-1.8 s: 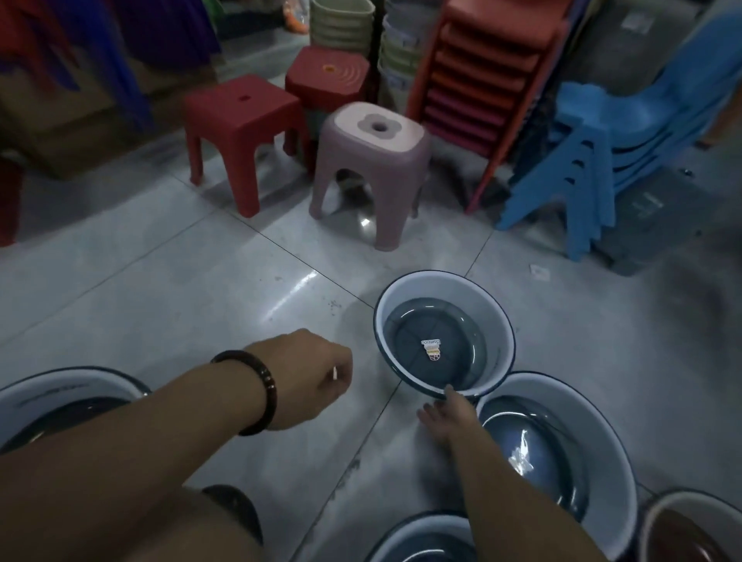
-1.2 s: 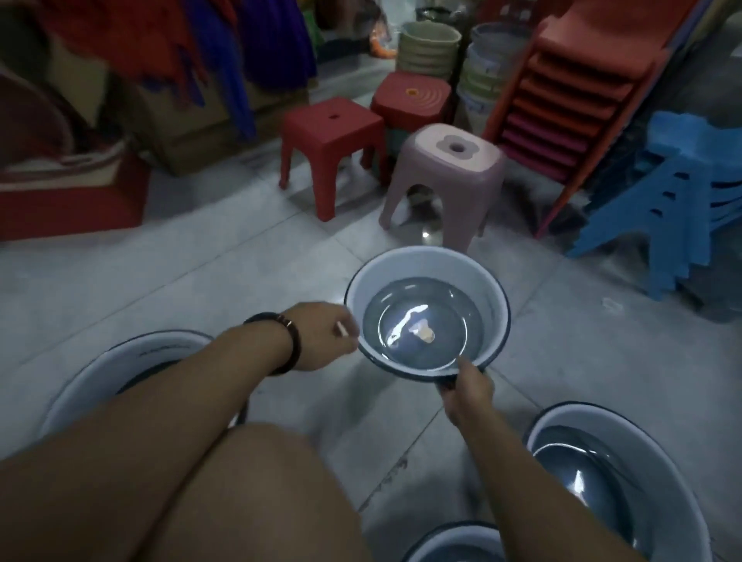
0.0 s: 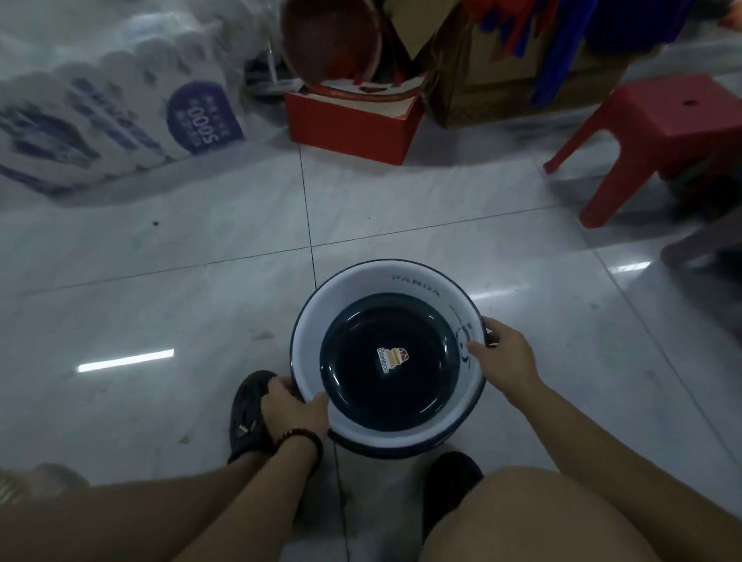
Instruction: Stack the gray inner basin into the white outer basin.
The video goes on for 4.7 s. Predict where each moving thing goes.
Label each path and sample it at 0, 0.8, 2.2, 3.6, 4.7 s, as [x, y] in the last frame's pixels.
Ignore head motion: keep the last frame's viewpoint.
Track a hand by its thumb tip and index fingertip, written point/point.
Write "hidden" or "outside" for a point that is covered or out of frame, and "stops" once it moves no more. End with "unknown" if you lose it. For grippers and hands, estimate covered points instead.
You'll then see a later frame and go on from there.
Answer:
gray panda basin: [388, 353] [386, 359] outside outside hidden
gray panda basin: hidden hidden outside [407, 296] [386, 358]
left hand: [328, 397]/[301, 388] [333, 399]/[296, 376] outside [345, 372]/[331, 362] [328, 408]/[306, 382]
right hand: [470, 341]/[469, 321] [465, 350]/[481, 335] outside [486, 361]/[497, 341] [471, 336]/[468, 322]

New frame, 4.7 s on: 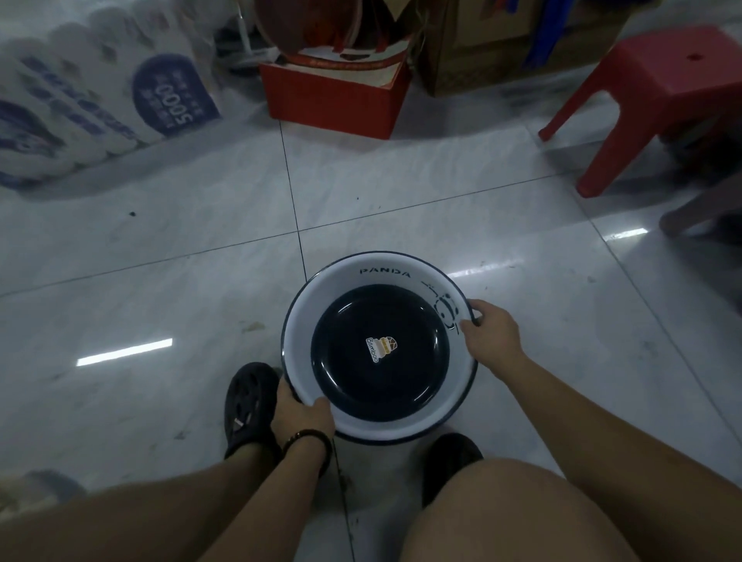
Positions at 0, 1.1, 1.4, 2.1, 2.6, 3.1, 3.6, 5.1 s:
gray panda basin: [379, 345] [594, 369] [648, 410] [663, 434] [663, 434] [663, 434] [663, 434] hidden
gray panda basin: outside outside outside outside outside outside outside [690, 425]
left hand: [321, 400]/[298, 374] [529, 374]/[524, 331] [584, 421]/[545, 391] outside outside outside [676, 456]/[656, 431] [630, 454]/[621, 393]
right hand: [465, 319]/[462, 305] [694, 443]/[717, 431] outside outside outside unknown

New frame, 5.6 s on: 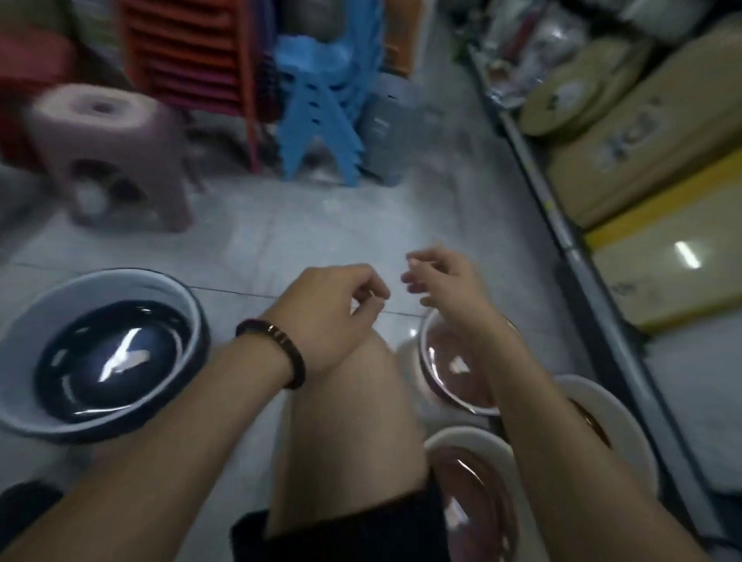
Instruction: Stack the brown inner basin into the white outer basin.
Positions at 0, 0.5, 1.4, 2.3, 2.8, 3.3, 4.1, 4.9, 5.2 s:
brown panda basin: [470, 498] [473, 523] [471, 379] [112, 237] [126, 320] [148, 359] [139, 356] [109, 347] [109, 347]
brown panda basin: [464, 362] [464, 362] [464, 362] [464, 362] [464, 362] [464, 362] [464, 362] [464, 362] [476, 352]
left hand: [377, 298]/[383, 296] [536, 552]/[522, 545] [443, 373]/[428, 331] outside outside [21, 403]/outside [70, 367]/[44, 348] [481, 334]/[480, 344] [463, 327]/[459, 339]
right hand: [408, 265]/[404, 264] outside [542, 468]/[544, 449] [145, 211]/[175, 195] [164, 299]/[166, 267] [179, 312]/[188, 295] [172, 280]/[192, 284] [501, 407]/[507, 413] [469, 395]/[465, 396]

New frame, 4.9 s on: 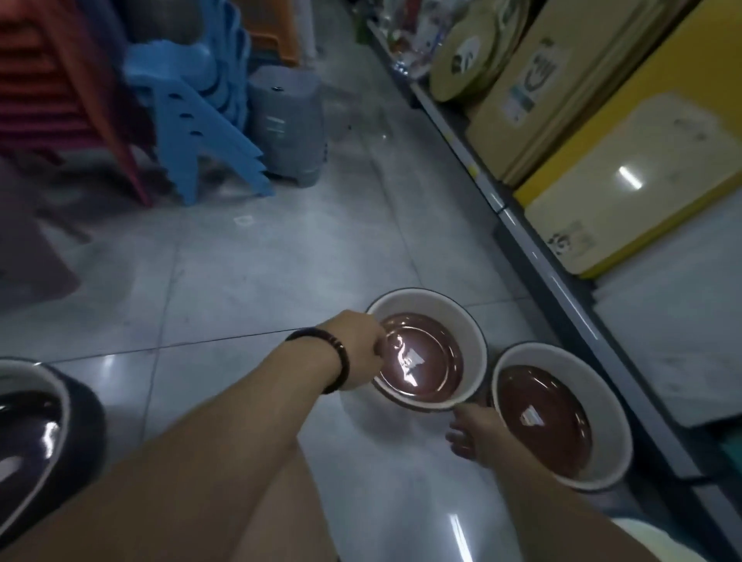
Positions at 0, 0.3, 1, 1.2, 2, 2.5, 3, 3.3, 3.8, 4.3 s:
brown panda basin: [424, 349] [423, 340] [291, 217] [60, 212] outside outside outside outside outside outside
left hand: [383, 354]/[387, 364] [368, 346]/[368, 359] [215, 245]/[182, 279] outside/[4, 290] outside outside outside outside [151, 340]/[155, 343] [468, 402]/[460, 403]
right hand: [448, 411]/[455, 416] [420, 399]/[418, 401] [373, 266]/[367, 266] [269, 212]/[262, 213] outside [32, 415]/[30, 397] [42, 421]/[47, 405] [30, 406]/[46, 405] [260, 264]/[252, 271] [528, 461]/[523, 454]

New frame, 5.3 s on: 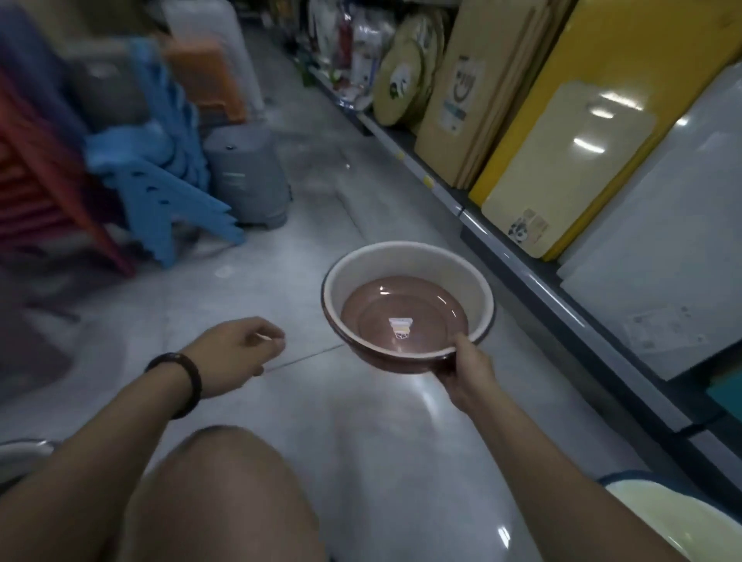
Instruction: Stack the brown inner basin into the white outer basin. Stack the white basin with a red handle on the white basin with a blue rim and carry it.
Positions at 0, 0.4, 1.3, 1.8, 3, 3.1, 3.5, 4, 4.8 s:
brown panda basin: [407, 305] [74, 290] outside outside outside outside outside outside hidden
left hand: [283, 338]/[283, 340] outside outside outside outside outside [74, 381]/[89, 378] outside/[186, 12] unknown
right hand: [444, 342]/[439, 336] [174, 284]/[168, 285] outside [47, 488]/[48, 470] outside/[25, 468] [23, 467]/[40, 455] [102, 376]/[113, 373] outside/[257, 12] unknown

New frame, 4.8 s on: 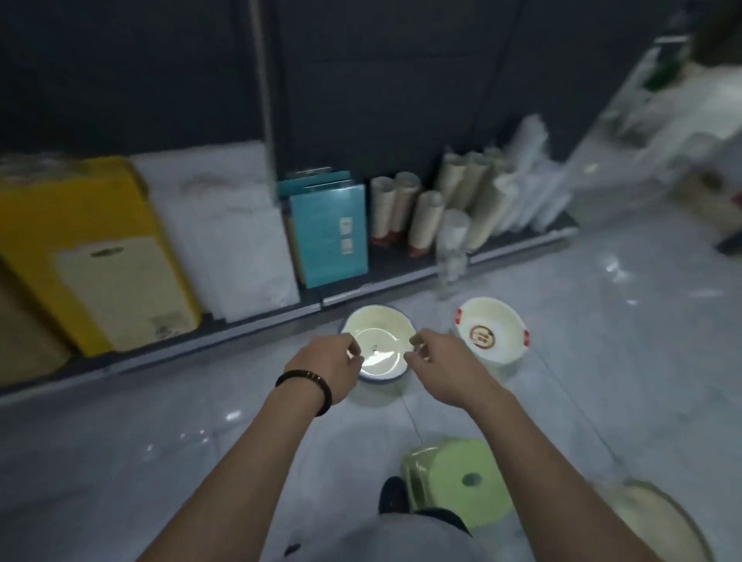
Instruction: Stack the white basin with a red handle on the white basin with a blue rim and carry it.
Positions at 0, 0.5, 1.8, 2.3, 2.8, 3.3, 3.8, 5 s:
white basin with red handles: [492, 331] [492, 331] [492, 331] [490, 328] [488, 316] [437, 296] [388, 326] [381, 331]
white basin with blue rim: [379, 343] [379, 343] [379, 343] [379, 343] [379, 343] [379, 343] hidden [344, 312]
left hand: [359, 355]/[358, 354] [488, 354]/[481, 348] [498, 291]/[490, 289] [461, 310]/[460, 318] [456, 298]/[456, 308] [405, 285]/[393, 290] [360, 310]/[347, 304] [345, 317]/[348, 320]
right hand: [407, 353]/[412, 342] [540, 364]/[539, 363] [549, 305]/[550, 312] [527, 330]/[523, 338] [525, 310]/[520, 318] [475, 290]/[475, 297] [420, 334]/[426, 339] [417, 327]/[412, 331]

